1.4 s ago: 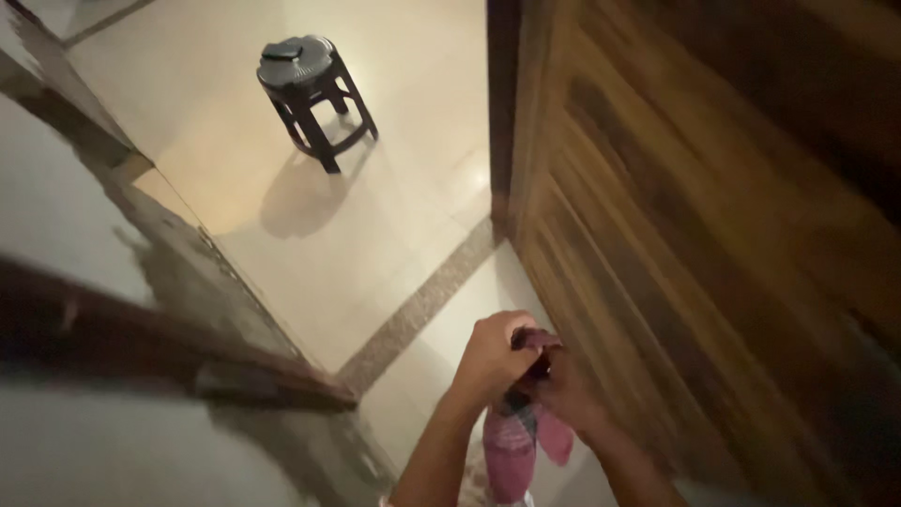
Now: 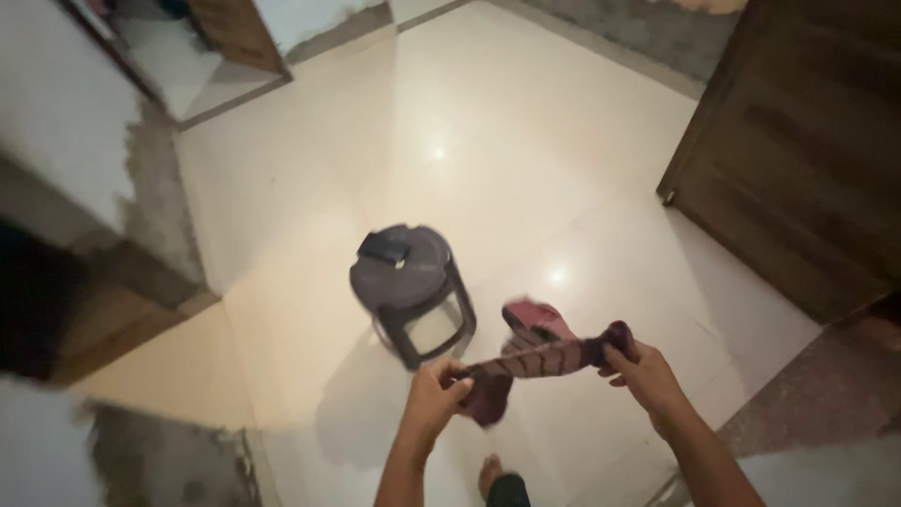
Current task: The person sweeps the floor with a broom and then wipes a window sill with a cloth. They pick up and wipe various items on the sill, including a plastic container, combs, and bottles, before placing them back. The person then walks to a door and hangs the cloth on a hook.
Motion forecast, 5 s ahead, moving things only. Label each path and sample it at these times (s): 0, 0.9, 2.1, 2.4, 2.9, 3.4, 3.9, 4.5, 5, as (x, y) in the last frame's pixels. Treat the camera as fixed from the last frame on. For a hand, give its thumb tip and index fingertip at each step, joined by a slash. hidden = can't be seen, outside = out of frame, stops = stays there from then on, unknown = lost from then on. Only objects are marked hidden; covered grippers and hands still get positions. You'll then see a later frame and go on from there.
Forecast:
maroon and pink checked cloth: (539, 359) (536, 89) outside outside outside outside outside outside outside
left hand: (468, 376)/(469, 369) (530, 77)/(532, 76) outside outside outside outside outside outside outside
right hand: (605, 339)/(597, 344) (536, 86)/(534, 90) outside outside outside outside outside outside outside

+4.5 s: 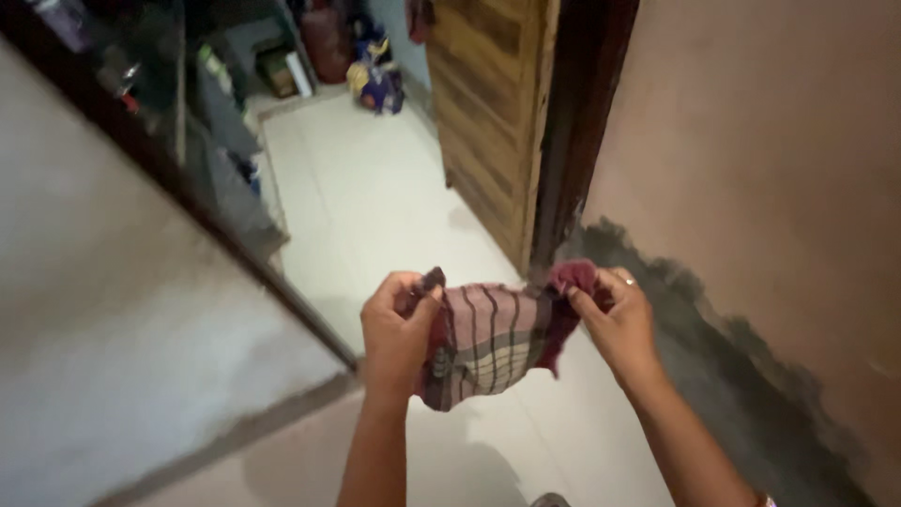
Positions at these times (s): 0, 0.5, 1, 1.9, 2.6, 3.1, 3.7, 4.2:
maroon and pink checked cloth: (493, 338) (454, 125) (382, 20) outside outside outside outside outside
left hand: (436, 292)/(432, 293) (399, 75)/(397, 77) outside outside outside outside outside outside
right hand: (573, 290)/(573, 280) (495, 85)/(491, 81) (392, 1)/outside outside outside outside outside outside

